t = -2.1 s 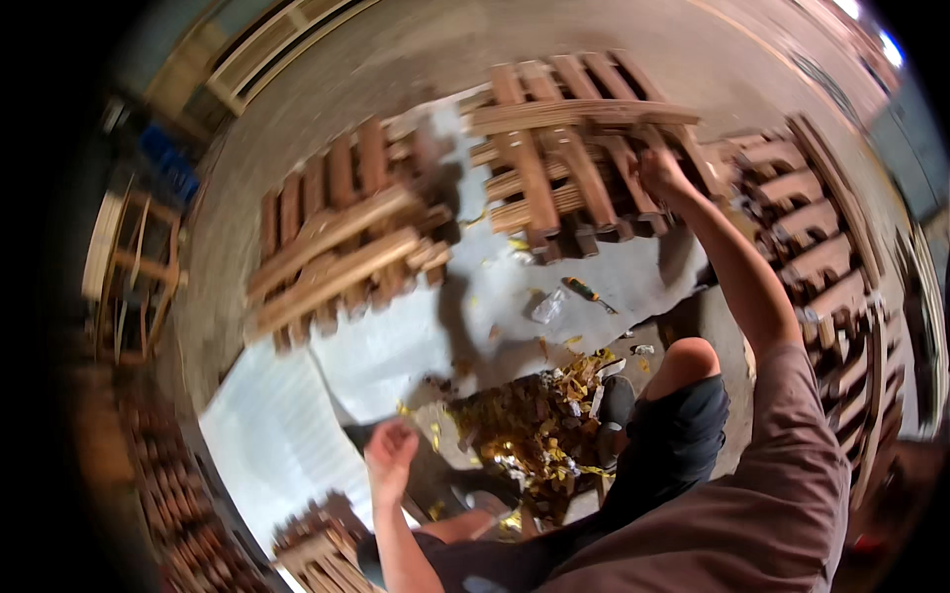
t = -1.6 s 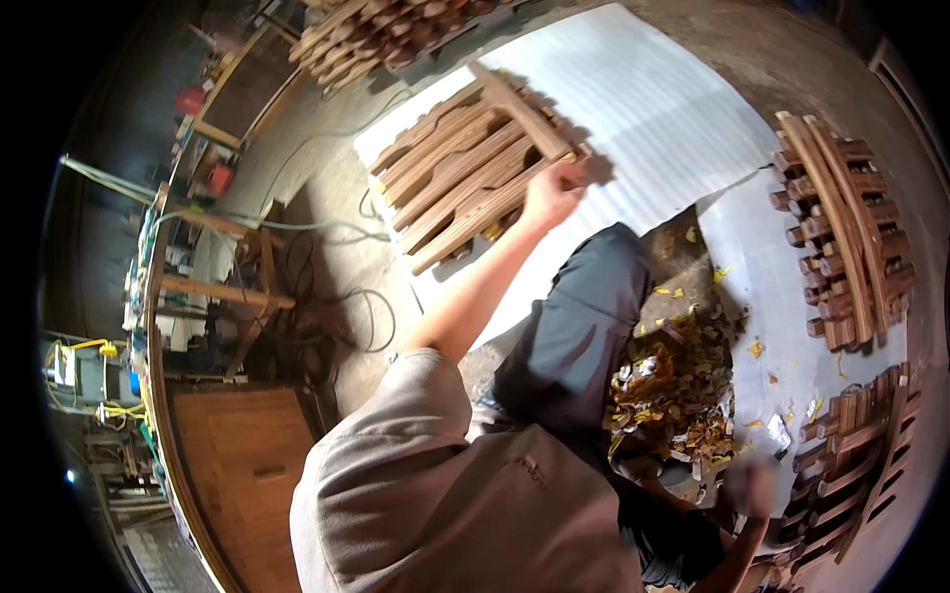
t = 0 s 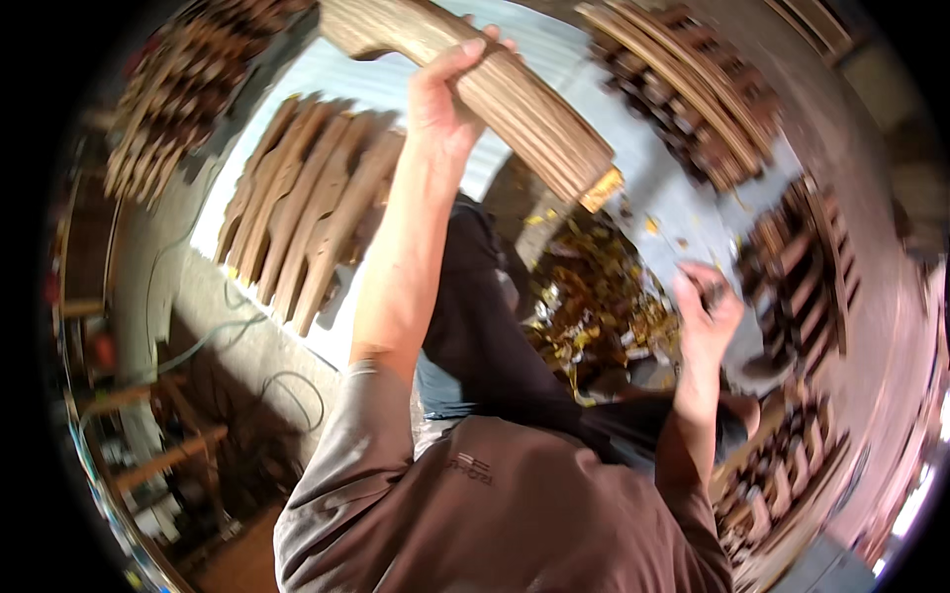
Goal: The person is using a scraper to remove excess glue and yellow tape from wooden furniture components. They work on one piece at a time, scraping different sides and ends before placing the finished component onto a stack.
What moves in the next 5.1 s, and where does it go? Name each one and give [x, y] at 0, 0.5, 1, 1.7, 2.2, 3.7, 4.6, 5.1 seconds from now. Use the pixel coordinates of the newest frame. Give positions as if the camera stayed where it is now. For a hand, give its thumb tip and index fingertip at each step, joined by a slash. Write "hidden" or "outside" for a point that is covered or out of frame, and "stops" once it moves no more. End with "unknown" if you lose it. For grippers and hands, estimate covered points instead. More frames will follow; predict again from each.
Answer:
shaped wooden furniture leg: [482, 77] [577, 135] [581, 148] [590, 154] [558, 131] [558, 135] [570, 148] [554, 137]
small metal scraper: [712, 296] [655, 290] [646, 293] [630, 316] [630, 327] [637, 293] [606, 307] [621, 300]
strip of yellow tape: [601, 190] [619, 273] [605, 284] [614, 295] [600, 263] [576, 272] [579, 299] [589, 275]
left hand: [471, 49]/[478, 25] [596, 116]/[603, 116] [600, 128]/[604, 130] [608, 139]/[612, 140] [565, 107]/[576, 97] [552, 104]/[575, 106] [571, 129]/[596, 89] [548, 115]/[572, 69]
right hand: [675, 277]/[683, 267] [637, 274]/[640, 262] [623, 278]/[631, 268] [630, 300]/[634, 291] [617, 326]/[633, 321] [592, 282]/[606, 254] [601, 298]/[603, 295] [618, 307]/[630, 309]

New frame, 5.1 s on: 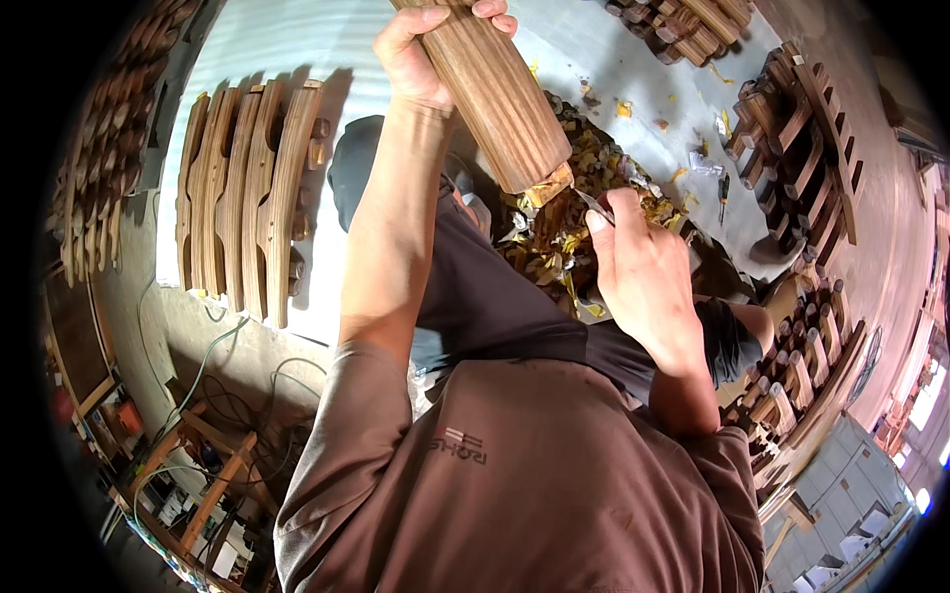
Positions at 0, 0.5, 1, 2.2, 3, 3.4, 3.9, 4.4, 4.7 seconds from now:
shaped wooden furniture leg: [462, 33] [458, 42] [449, 32] [439, 36] [428, 27] outside [538, 3] [571, 11] [606, 11]
small metal scraper: [597, 208] [575, 206] [596, 217] [577, 213] [754, 256] [723, 200] [678, 138] [654, 62] [687, 84]
strip of yellow tape: [549, 185] [551, 183] [547, 185] [574, 160] [671, 331] [617, 225] hidden hidden hidden
left hand: [442, 9]/outside [439, 8]/outside [425, 7]/outside [435, 9]/[448, 4] [457, 19]/[457, 13] [514, 33]/[479, 5] [577, 70]/[549, 21] [594, 94]/[570, 36] [602, 102]/[582, 47]
right hand: [594, 218]/[610, 217] [586, 242]/[602, 242] [570, 197]/[567, 174] [581, 199]/[579, 183] [693, 227]/[696, 222] [634, 231]/[644, 226] [651, 127]/[660, 112] [657, 70]/[631, 25] [691, 60]/[685, 42]

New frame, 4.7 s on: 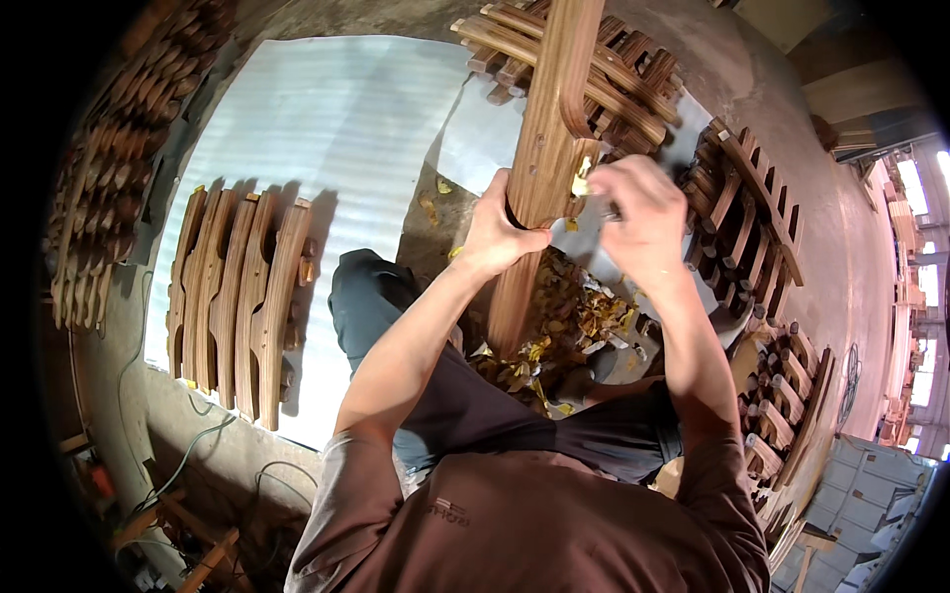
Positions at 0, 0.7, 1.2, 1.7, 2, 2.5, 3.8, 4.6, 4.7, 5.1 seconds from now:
shaped wooden furniture leg: [546, 148] [495, 171] [519, 156] [606, 262] [601, 296] [728, 253] [766, 221] [770, 190] [759, 189] [759, 189]
small metal scraper: [609, 211] [607, 304] [602, 325] hidden hidden hidden [756, 247] [765, 212] [759, 202] [733, 236]
left hand: [546, 231]/[529, 183] [531, 202]/[495, 184] [526, 211]/[505, 172] [543, 269]/[575, 224] [538, 292]/[578, 257] [546, 230]/[557, 207] [513, 252]/[525, 237] [524, 257]/[535, 239] [522, 259]/[531, 241] [518, 208]/[523, 180]
right hand: [611, 188]/[604, 177] [597, 308]/[593, 309] [594, 328]/[601, 318] [647, 327]/[653, 305] [627, 313]/[634, 286] [730, 296]/[747, 282] [751, 242]/[768, 251] [759, 210]/[771, 219] [758, 212]/[765, 217] [757, 224]/[762, 223]

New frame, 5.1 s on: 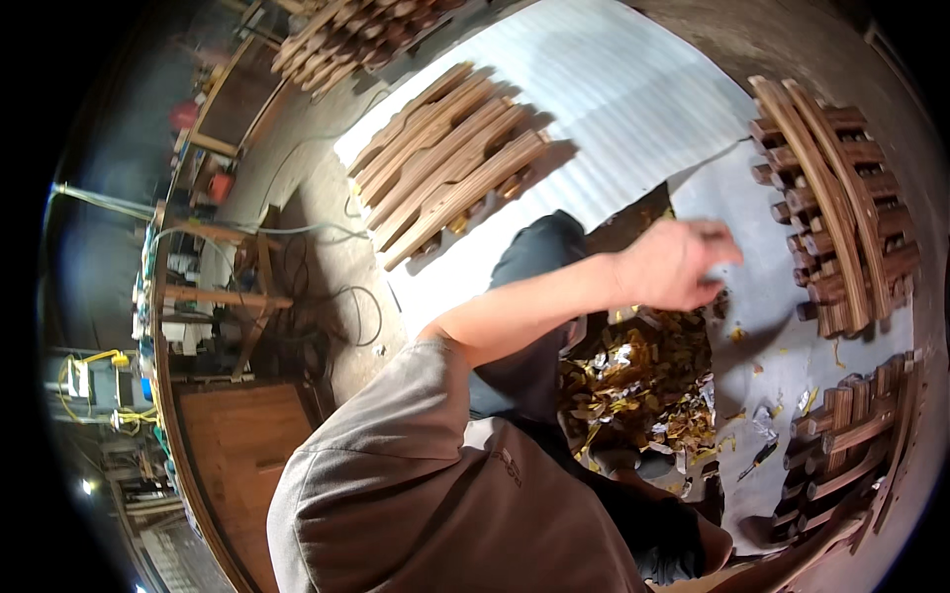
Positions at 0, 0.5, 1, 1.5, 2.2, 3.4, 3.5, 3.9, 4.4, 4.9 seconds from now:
shaped wooden furniture leg: [463, 197] [470, 199] [465, 201] [467, 211] [723, 295] [620, 289] [621, 289] [625, 291] [620, 290] [621, 283]
small metal scraper: [840, 467] [757, 473] [719, 465] [717, 479] [837, 491] [712, 430] [706, 436] [679, 424] [678, 421] [706, 410]
strip of whitish tape: hidden [554, 138] [547, 137] [566, 156] [810, 349] [676, 396] [675, 398] [684, 399] [683, 400] [675, 381]
left hand: [703, 279]/[724, 258] [461, 232]/[436, 209] [487, 220]/[464, 188] [480, 211]/[475, 193] [665, 261]/[705, 257] [636, 339]/[687, 332] [632, 343]/[678, 334] [641, 346]/[684, 336] [642, 348]/[682, 337] [638, 334]/[681, 320]
right hand: [864, 476]/[867, 478] [749, 468]/[754, 474] [714, 461]/[718, 465] [712, 470]/[714, 476] [820, 448]/[849, 424] [701, 420]/[712, 415] [700, 436]/[714, 434] [682, 435]/[696, 438] [683, 442]/[692, 439] [677, 411]/[680, 380]

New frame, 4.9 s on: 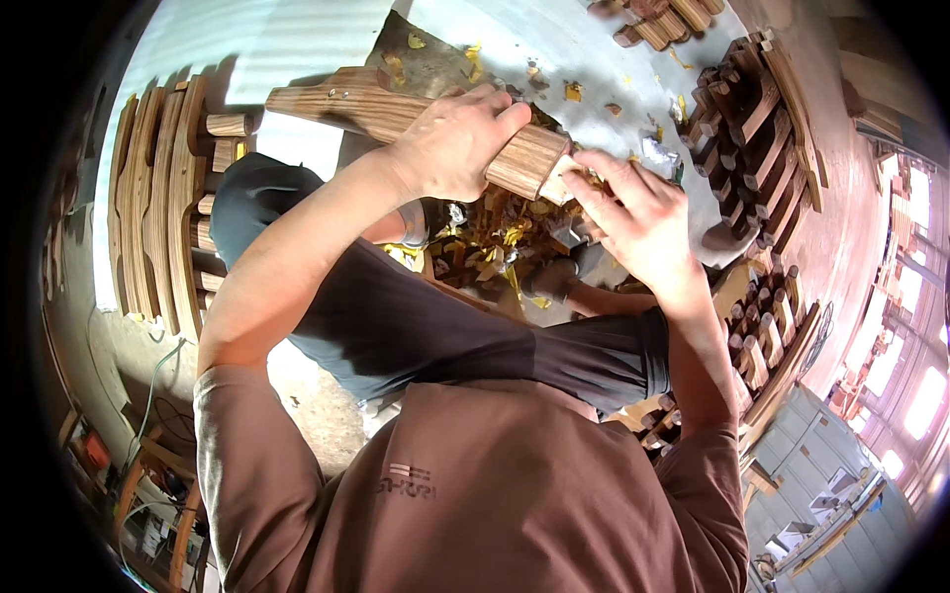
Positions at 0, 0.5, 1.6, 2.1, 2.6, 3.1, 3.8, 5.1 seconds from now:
shaped wooden furniture leg: [423, 126] [416, 122] [393, 84] [303, 68] [476, 25] [515, 71] [453, 49] [665, 123]
small metal scraper: [619, 184] [638, 153] [608, 231] [633, 210] [589, 275] [559, 206] [657, 216] [567, 134]
left hand: [480, 164]/[517, 116] [481, 168]/[517, 122] [505, 105]/[522, 51] unknown
right hand: [594, 207]/[575, 175] [601, 153]/[596, 145] [599, 229]/[601, 228] [577, 228]/[618, 161] [547, 273]/[587, 230] [571, 204]/[572, 180] [644, 204]/[653, 211] [548, 171]/[601, 98]

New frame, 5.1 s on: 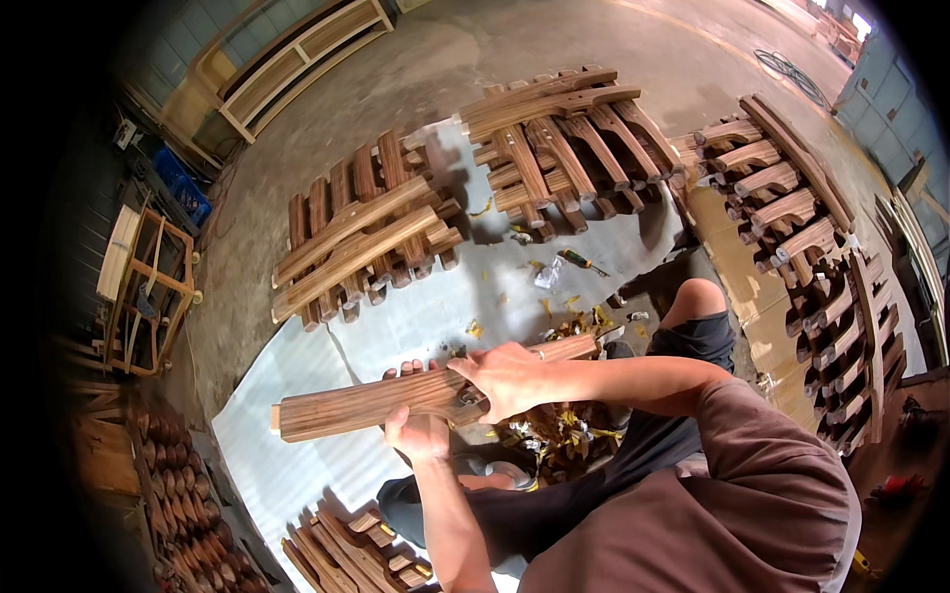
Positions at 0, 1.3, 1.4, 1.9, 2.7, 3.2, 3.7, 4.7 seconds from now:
shaped wooden furniture leg: [438, 393] [562, 127] [557, 127] [556, 117] [529, 144] stops
shaped wooden furniture leg: [353, 549] [353, 549] [353, 549] [353, 549] [353, 549] [381, 574] [359, 585] [380, 427]
small metal scraper: [469, 394] [589, 134] [584, 134] [582, 167] [576, 228] [582, 266] [563, 312] [458, 350]
left hand: [403, 405]/[395, 372] [482, 415]/[471, 396] [480, 418]/[468, 399] [483, 421]/[471, 399] [375, 481]/[355, 475] [415, 573]/[394, 581] [383, 569]/[366, 560] [464, 395]/[431, 381]
right hand: [486, 418]/[456, 358] [593, 142]/[588, 123] [588, 143]/[583, 123] [586, 123]/[580, 113] [575, 236]/[577, 231] [588, 274]/[591, 270] [557, 326]/[562, 324] [451, 355]/[434, 346]

